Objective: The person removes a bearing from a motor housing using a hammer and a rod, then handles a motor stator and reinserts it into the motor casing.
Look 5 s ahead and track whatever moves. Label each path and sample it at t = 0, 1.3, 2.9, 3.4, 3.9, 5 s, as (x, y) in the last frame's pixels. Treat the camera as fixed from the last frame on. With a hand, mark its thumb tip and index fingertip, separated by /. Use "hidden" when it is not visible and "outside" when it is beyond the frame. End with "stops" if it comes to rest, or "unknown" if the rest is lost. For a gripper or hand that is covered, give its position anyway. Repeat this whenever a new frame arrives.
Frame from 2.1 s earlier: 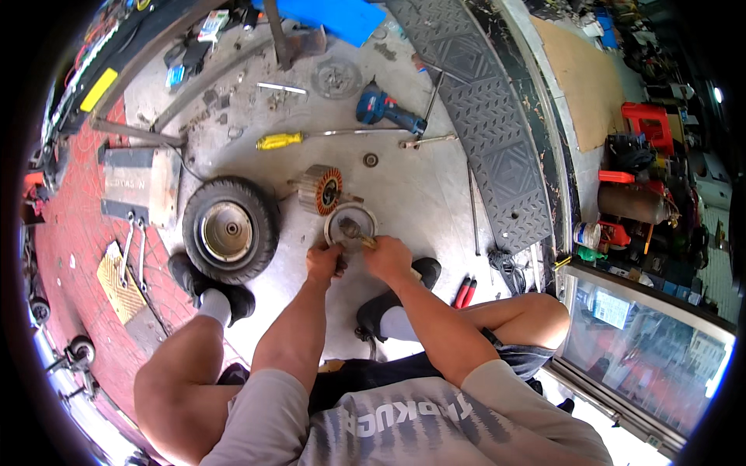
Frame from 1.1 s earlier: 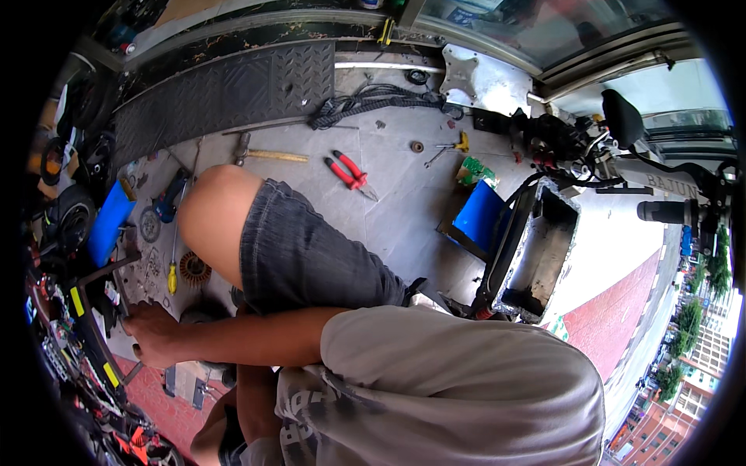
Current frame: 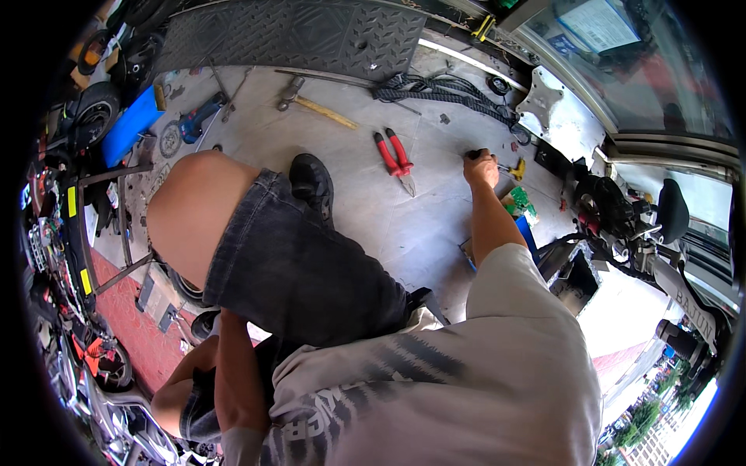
round metal motor cover: hidden (232, 243) (253, 230) (258, 237) (270, 216) (267, 210)
steel ball bearing: (473, 155) (401, 231) (324, 174) hidden hidden (100, 184)
left hand: (228, 258)/(244, 249) (240, 246)/(248, 250) (254, 238)/(261, 244) (260, 247)/(269, 254) (275, 225)/(285, 230) (271, 225)/(282, 229)
right hand: (465, 155)/(478, 152) (491, 171)/(397, 125) (400, 142)/(371, 124) (434, 168)/(441, 171) (459, 126)/(466, 128) (122, 109)/(136, 94)

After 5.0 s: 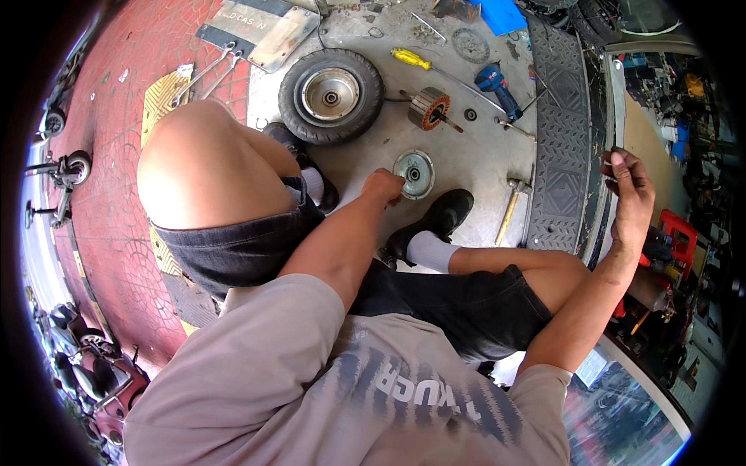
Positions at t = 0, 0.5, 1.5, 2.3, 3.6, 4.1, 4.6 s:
steel ball bearing: (607, 160) (597, 160) (589, 157) (588, 159) stops
right hand: (617, 155)/(611, 150) (605, 159)/(602, 155) (595, 154)/(593, 148) (594, 156)/(592, 150) (592, 156)/(590, 151) (591, 157)/(590, 152) (584, 157)/(583, 160)

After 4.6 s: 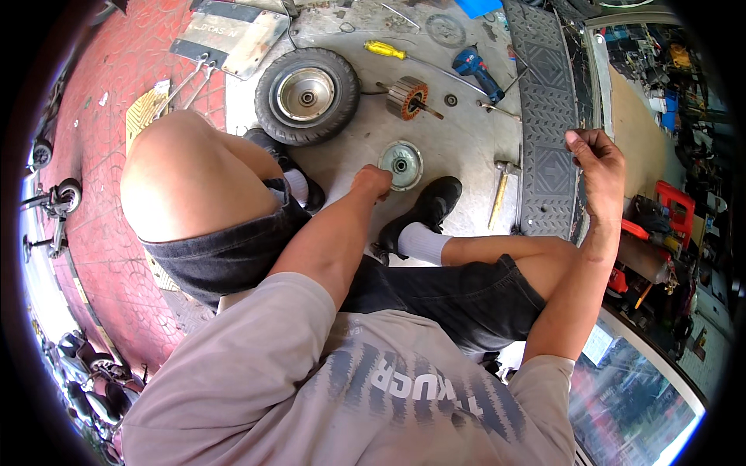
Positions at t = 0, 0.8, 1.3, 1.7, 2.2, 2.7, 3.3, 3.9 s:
steel ball bearing: (571, 139) (489, 117) (459, 113) (458, 113) (449, 122) (447, 130) (442, 130) (441, 128)
left hand: (386, 179)/(383, 189) (399, 199)/(402, 209) (395, 190)/(396, 201) (394, 189)/(395, 201) (405, 187)/(406, 199) (409, 187)/(412, 198) stops
right hand: (572, 135)/(572, 138) (467, 122)/(477, 114) (450, 114)/(460, 108) (452, 112)/(456, 109) (453, 118)/(452, 119) (450, 128)/(448, 130) (448, 128)/(450, 130) (442, 128)/(445, 126)

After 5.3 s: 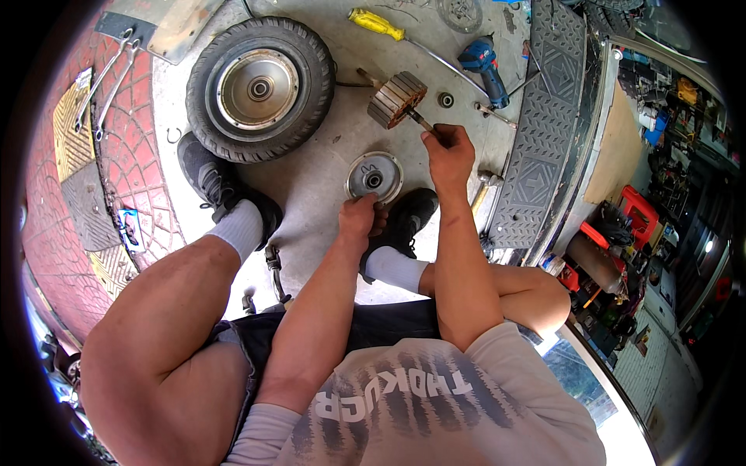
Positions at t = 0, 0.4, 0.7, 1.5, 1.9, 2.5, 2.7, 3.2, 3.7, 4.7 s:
round metal motor cover: (374, 179) (374, 178) (373, 179) (405, 184) (430, 187) (432, 187) (430, 187) (432, 187) (414, 187) (389, 184)
steel ball bearing: (432, 132) (451, 148) (449, 156) (514, 187) (498, 172) (490, 174) (487, 174) (473, 181) (473, 177) (439, 136)
left hand: (374, 195)/(380, 206) (373, 202)/(376, 216) (359, 196)/(351, 202) (388, 200)/(389, 191) (408, 200)/(417, 189) (410, 200)/(419, 188) (409, 199)/(420, 189) (410, 198)/(420, 188) (395, 199)/(401, 190) (375, 196)/(377, 190)
right hand: (425, 133)/(435, 129) (445, 144)/(453, 142) (442, 152)/(449, 148) (514, 193)/(517, 183) (494, 176)/(497, 164) (486, 179)/(489, 167) (483, 179)/(486, 167) (465, 187)/(470, 176) (463, 183)/(468, 174) (433, 138)/(440, 134)

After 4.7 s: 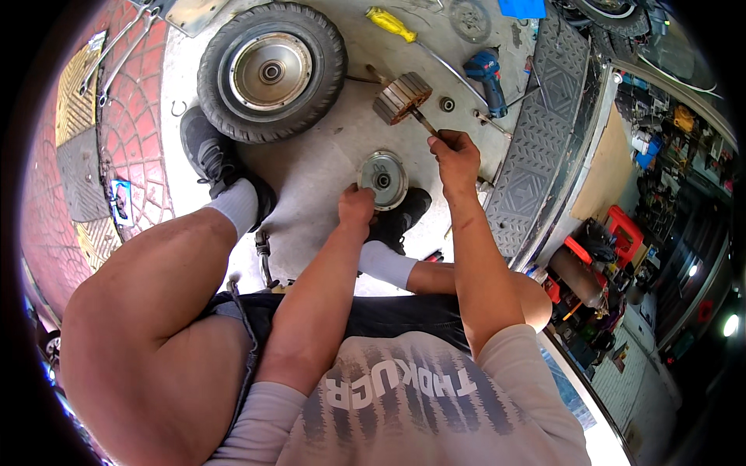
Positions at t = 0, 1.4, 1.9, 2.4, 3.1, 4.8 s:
round metal motor cover: (382, 181) (382, 180) (381, 181) (382, 181) (398, 183) (432, 135)
steel ball bearing: (437, 137) (416, 113) (416, 113) (416, 112) (453, 146) hidden
left hand: (369, 191)/(370, 186) (372, 192)/(369, 185) (370, 192)/(370, 187) (368, 193)/(370, 189) (381, 193)/(384, 190) (389, 116)/(371, 94)
right hand: (431, 139)/(438, 135) (413, 115)/(420, 110) (414, 118)/(422, 114) (414, 116)/(421, 112) (459, 139)/(455, 138) (454, 129)/(449, 126)

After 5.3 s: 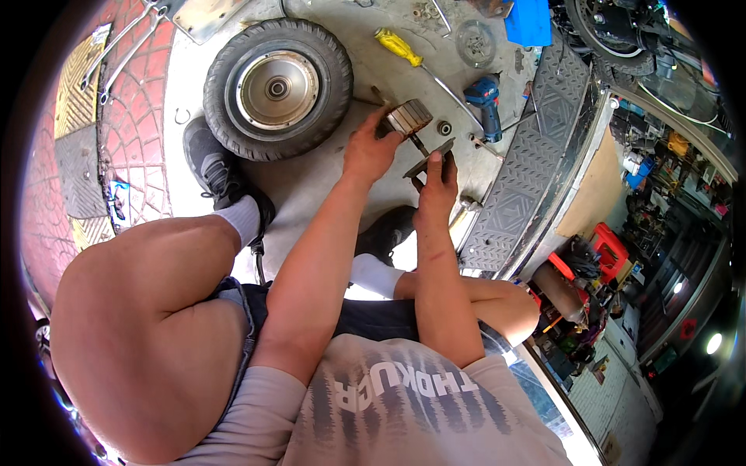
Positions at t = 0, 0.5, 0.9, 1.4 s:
round metal motor cover: (429, 158) (419, 145) (416, 138) (500, 159)
copper-wound motor stator with shaft: (406, 120) (409, 121) (406, 119) (482, 126)
left hand: (399, 134)/(387, 108) (402, 120)/(390, 107) (403, 112)/(394, 106) (488, 116)/(475, 117)
right hand: (436, 152)/(441, 148) (430, 146)/(434, 140) (432, 153)/(412, 158) (512, 185)/(497, 180)

